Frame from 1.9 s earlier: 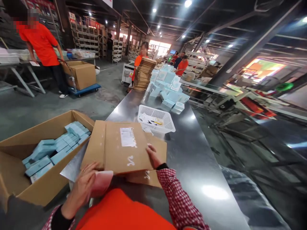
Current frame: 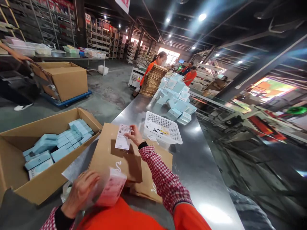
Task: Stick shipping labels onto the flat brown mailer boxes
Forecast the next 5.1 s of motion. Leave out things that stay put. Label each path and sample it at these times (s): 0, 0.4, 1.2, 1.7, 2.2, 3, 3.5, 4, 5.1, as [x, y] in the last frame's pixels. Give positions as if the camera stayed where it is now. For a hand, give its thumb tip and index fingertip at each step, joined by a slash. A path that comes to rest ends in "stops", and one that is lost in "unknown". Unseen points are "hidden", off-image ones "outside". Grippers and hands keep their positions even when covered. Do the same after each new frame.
strip of shipping labels: [110, 187] [102, 188] [104, 193] [104, 191] [105, 192] [101, 188] [99, 185] [109, 192] [98, 190]
flat brown mailer box: [118, 155] [118, 155] [159, 166] [156, 173] [156, 173] [156, 173] [156, 173] hidden hidden
flat brown mailer box: hidden hidden [119, 153] [119, 153] [119, 153] [119, 153] [119, 152] [154, 165] [157, 173]
white shipping label: [123, 137] [118, 141] [158, 154] [155, 164] [155, 164] [155, 164] hidden hidden hidden
white shipping label: hidden hidden hidden hidden hidden [121, 142] [121, 142] [154, 152] [157, 168]
left hand: [96, 178]/[99, 176] [97, 175]/[102, 172] [99, 182]/[103, 177] [96, 167]/[103, 162] [106, 183]/[104, 172] [98, 174]/[103, 172] [92, 174]/[97, 172] [99, 181]/[106, 175] [99, 184]/[97, 172]
right hand: [125, 133]/[129, 127] [117, 140]/[122, 129] [178, 175]/[177, 173] [119, 198]/[121, 163] [113, 184]/[111, 178] [122, 141]/[125, 132] [134, 137]/[137, 134] [173, 174]/[170, 172] [106, 189]/[105, 172]

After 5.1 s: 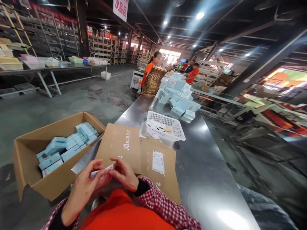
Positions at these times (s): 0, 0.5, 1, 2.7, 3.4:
strip of shipping labels: [103, 175] [105, 171] [106, 168] [105, 171] [105, 172]
flat brown mailer box: [120, 148] [120, 148] [120, 148] hidden [159, 168]
white shipping label: hidden hidden [107, 159] hidden [158, 159]
left hand: [103, 169]/[101, 161] [106, 162]/[103, 153] [105, 160]/[105, 159] [95, 161]/[100, 158] [104, 170]/[103, 162]
right hand: [109, 173]/[108, 162] [109, 164]/[111, 166] [117, 150]/[116, 153] unknown

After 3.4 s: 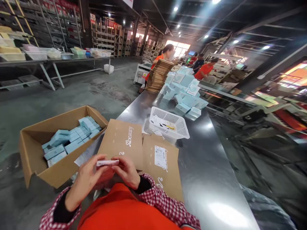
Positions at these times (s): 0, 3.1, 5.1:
strip of shipping labels: [107, 167] [91, 168] [105, 172]
left hand: [106, 166]/[105, 157] [75, 154]/[74, 139] [100, 165]/[103, 165]
right hand: [112, 167]/[111, 159] [101, 183]/[99, 180] [135, 131]/[138, 129]

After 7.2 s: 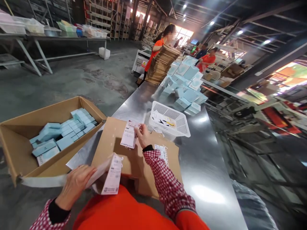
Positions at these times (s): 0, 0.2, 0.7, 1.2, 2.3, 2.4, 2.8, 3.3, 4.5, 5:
strip of shipping labels: [107, 175] [111, 177] [111, 177] [117, 190] [108, 200] [108, 193] [110, 175] [104, 182] [97, 197] [83, 215]
flat brown mailer box: [118, 147] [118, 147] [118, 147] [145, 159] [167, 170] [167, 170] [167, 170] [167, 170] hidden hidden
flat brown mailer box: hidden hidden hidden [120, 148] [120, 148] [120, 148] [120, 148] [120, 148] [167, 172] [171, 173]
white shipping label: [129, 135] [124, 136] [124, 136] [144, 145] [167, 160] [167, 160] [167, 160] [167, 160] hidden hidden
white shipping label: hidden hidden hidden hidden hidden hidden [130, 143] [122, 137] [165, 158] [172, 161]
left hand: [96, 171]/[98, 169] [101, 171]/[104, 170] [100, 171]/[103, 171] [105, 181]/[107, 178] [109, 201]/[105, 189] [108, 190]/[105, 175] [97, 178]/[98, 173] [102, 173]/[105, 171] [101, 181]/[102, 175] unknown
right hand: [134, 129]/[136, 129] [125, 132]/[128, 127] [128, 134]/[131, 128] [168, 158]/[165, 154] [113, 200]/[112, 188] [116, 190]/[112, 186] [138, 139]/[134, 140] [122, 137]/[128, 126] [183, 184]/[182, 176] [132, 187]/[126, 190]

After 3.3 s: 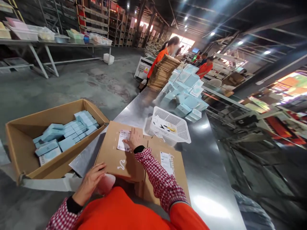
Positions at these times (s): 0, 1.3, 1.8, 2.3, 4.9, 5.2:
strip of shipping labels: [106, 183] [100, 196] [88, 212] outside [105, 168] [105, 168]
flat brown mailer box: [122, 151] [168, 177] [172, 178] [183, 171] [174, 159] [174, 159]
white shipping label: [124, 141] [166, 164] [172, 167] [180, 157] [174, 151] [174, 151]
left hand: [104, 174]/[107, 173] [104, 181]/[105, 176] unknown
right hand: [124, 140]/[130, 130] [183, 191]/[182, 182] [133, 191]/[127, 193] [145, 183]/[147, 188] [119, 131]/[122, 123] [112, 131]/[116, 124]

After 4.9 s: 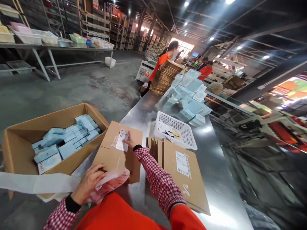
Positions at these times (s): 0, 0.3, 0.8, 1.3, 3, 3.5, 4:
strip of shipping labels: [109, 183] [109, 183] [108, 178] [105, 184] [97, 184] [96, 183] [104, 192]
flat brown mailer box: [119, 151] [119, 151] [118, 149] hidden [182, 171] [182, 171] hidden
flat brown mailer box: hidden hidden hidden [119, 149] [119, 149] [120, 150] [172, 162]
white shipping label: [123, 141] [125, 138] [122, 141] hidden [179, 160] [179, 160] hidden
white shipping label: hidden hidden hidden hidden [124, 140] [123, 141] [173, 151]
left hand: [104, 174]/[106, 175] [103, 175]/[104, 177] [98, 175]/[99, 174] [96, 177]/[97, 175] [99, 173]/[101, 176] [99, 170]/[100, 171] [103, 183]/[105, 179]
right hand: [123, 139]/[126, 130] [116, 140]/[119, 131] [137, 152]/[137, 148] unknown

